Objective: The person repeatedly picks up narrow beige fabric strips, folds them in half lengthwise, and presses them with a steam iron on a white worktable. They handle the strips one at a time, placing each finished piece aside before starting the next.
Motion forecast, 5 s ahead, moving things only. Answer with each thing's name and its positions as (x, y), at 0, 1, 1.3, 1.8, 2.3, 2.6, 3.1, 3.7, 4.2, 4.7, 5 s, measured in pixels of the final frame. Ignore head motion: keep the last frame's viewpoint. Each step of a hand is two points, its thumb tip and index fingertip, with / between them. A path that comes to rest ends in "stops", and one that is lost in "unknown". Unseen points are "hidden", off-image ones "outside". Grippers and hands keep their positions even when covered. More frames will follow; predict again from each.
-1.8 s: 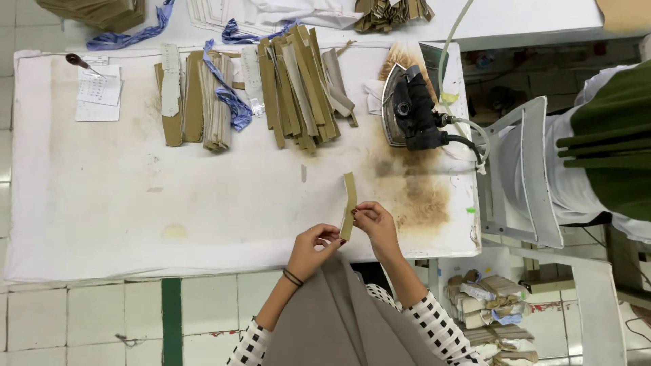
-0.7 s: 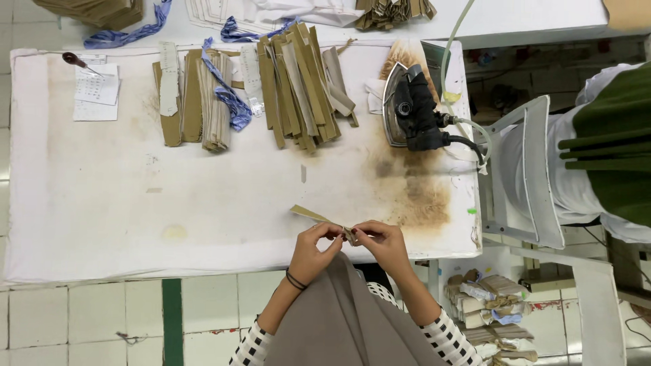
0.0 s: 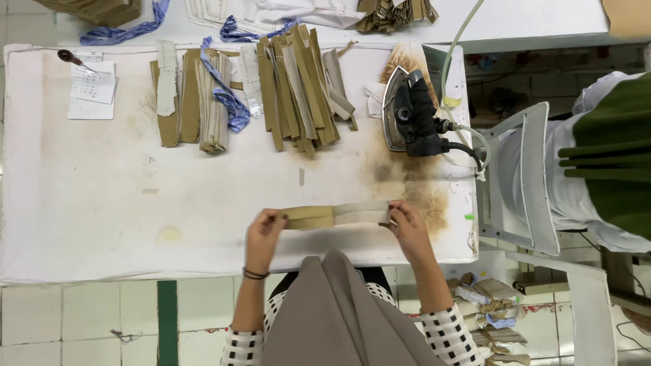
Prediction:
olive-beige fabric strip: (362, 212) (360, 210) (362, 209) (365, 209) (355, 208) (334, 158) (307, 63) hidden hidden hidden hidden
olive-beige fabric strip: (306, 217) (258, 217) (258, 217) (258, 217) (258, 217) (261, 217) (263, 217) (268, 217) (270, 214) (307, 215) (314, 209)
left hand: (284, 219)/(284, 218) (339, 215)/(339, 212) (326, 214)/(320, 214) (332, 217)/(334, 214) (325, 212)/(327, 208) (256, 219)/(256, 211) (248, 221)/(250, 215) (249, 220)/(250, 210) (249, 217)/(250, 213) (275, 224)/(278, 219) (278, 217)/(282, 212)
right hand: (392, 210)/(387, 207) (386, 213)/(383, 211) (397, 209)/(403, 206) (404, 210)/(409, 204) (362, 214)/(357, 209) (348, 164)/(341, 157) (307, 70)/(307, 72) (278, 221)/(277, 209) (279, 210)/(280, 209) (331, 206)/(326, 205) (346, 212)/(339, 206)

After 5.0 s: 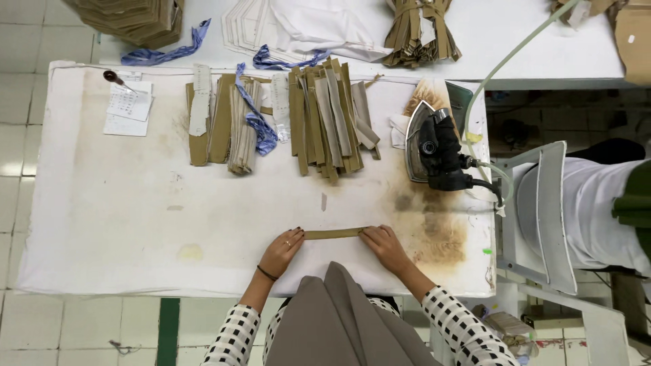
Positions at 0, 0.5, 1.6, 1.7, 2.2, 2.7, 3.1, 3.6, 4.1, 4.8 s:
olive-beige fabric strip: (333, 234) (333, 235) (342, 113) (347, 112) (339, 114) hidden hidden hidden hidden hidden
olive-beige fabric strip: hidden hidden hidden hidden hidden hidden (223, 118) (224, 119) (212, 103) (359, 235)
left hand: (300, 242)/(304, 237) (309, 240)/(303, 230) (263, 197)/(263, 194) (265, 198)/(265, 194) (268, 201)/(269, 200) (221, 173)/(218, 168) (211, 160)/(217, 157) (207, 159)/(219, 157) (189, 132)/(192, 128) (363, 241)/(360, 232)
right hand: (366, 240)/(360, 234) (361, 231)/(367, 232) (342, 96)/(342, 96) (350, 93)/(350, 92) (337, 99)/(337, 99) (342, 105)/(345, 103) (376, 165)/(377, 164) (405, 193)/(407, 190) (416, 195)/(415, 194) (357, 247)/(361, 242)

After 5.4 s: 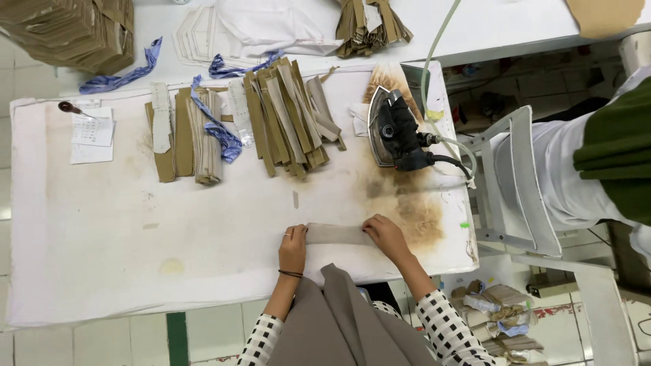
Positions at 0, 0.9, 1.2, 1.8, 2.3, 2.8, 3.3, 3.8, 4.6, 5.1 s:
left hand: (303, 229)/(303, 228) (302, 233)/(299, 232) (300, 236)/(299, 233) (303, 235)/(298, 231) (302, 233)/(299, 231) (303, 232)/(298, 233) (303, 233)/(298, 232) (306, 235)/(309, 232) (330, 236)/(334, 233) (330, 239)/(332, 236)
right hand: (365, 232)/(364, 229) (357, 238)/(355, 231) (380, 242)/(379, 238) (384, 238)/(384, 239) (384, 236)/(385, 238) (384, 235)/(384, 238) (383, 236)/(386, 240) (381, 236)/(384, 235) (345, 247)/(347, 236) (358, 239)/(353, 236)

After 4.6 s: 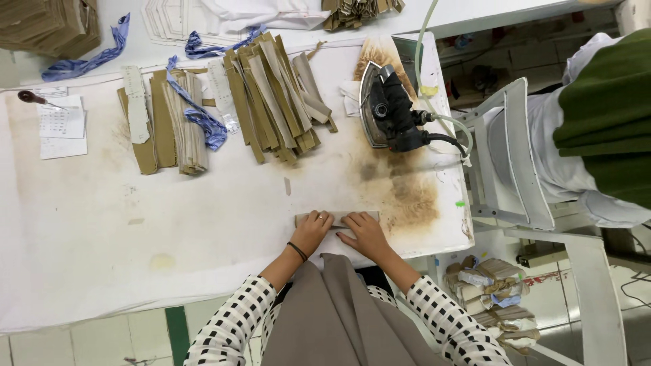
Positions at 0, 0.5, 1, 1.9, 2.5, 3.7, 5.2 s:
left hand: (324, 221)/(328, 218) (323, 224)/(325, 221) (299, 224)/(296, 224) (296, 221)/(291, 224) (295, 219)/(290, 224) (294, 217)/(287, 214) (346, 215)/(304, 216)
right hand: (340, 232)/(341, 221) (353, 223)/(347, 221) (374, 221)/(376, 221) (374, 215)/(381, 218) (376, 215)/(382, 218) (378, 214)/(378, 213) (364, 231)/(361, 217)

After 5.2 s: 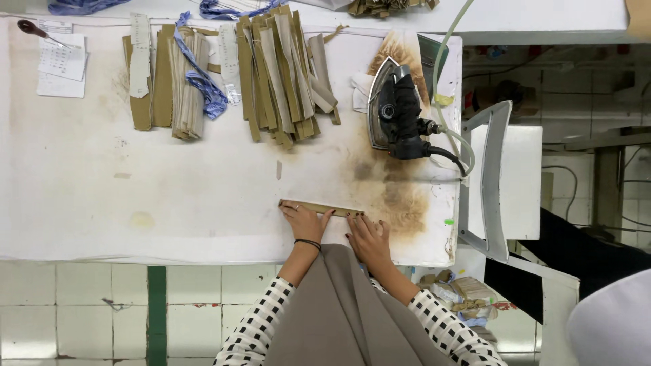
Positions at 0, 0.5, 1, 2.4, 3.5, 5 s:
olive-beige fabric strip: (322, 208) (320, 209) (312, 210) (315, 217) (284, 241) (283, 244)
black and steel steam iron: (396, 110) (396, 110) (396, 110) (371, 228) (370, 213) (354, 237)
left hand: (333, 211)/(291, 204) (333, 213)/(292, 206) (332, 214)/(292, 205) (334, 211)/(305, 206) (289, 207)/(279, 199) (285, 206)/(274, 203)
right hand: (347, 232)/(347, 218) (352, 234)/(354, 218) (360, 204)/(364, 190) (360, 218)/(376, 215) (363, 183)/(378, 188) (333, 245)/(343, 228)

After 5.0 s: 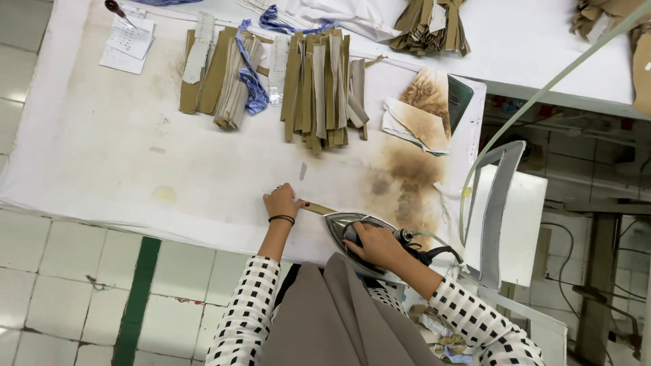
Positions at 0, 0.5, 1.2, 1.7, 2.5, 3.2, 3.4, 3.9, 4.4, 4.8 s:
olive-beige fabric strip: (328, 211) (302, 208) hidden hidden (290, 202) stops
black and steel steam iron: (366, 242) (355, 229) (333, 217) (322, 212) (348, 219) (393, 239) (391, 236) (336, 217) (324, 211) (348, 223)
left hand: (302, 203)/(293, 199) (298, 202)/(290, 197) (260, 207)/(252, 214) (242, 231)/(237, 241) (269, 214)/(262, 224) (269, 215)/(262, 224) (265, 215)/(258, 225) (263, 212)/(256, 221) (253, 196)/(246, 206) (251, 195)/(243, 204)
right hand: (346, 245)/(357, 231) (336, 233)/(346, 221) (313, 219)/(324, 205) (303, 215)/(312, 203) (326, 221)/(338, 206) (380, 250)/(389, 236) (375, 246)/(385, 233) (317, 222)/(327, 210) (304, 216)/(315, 204) (330, 236)/(341, 220)

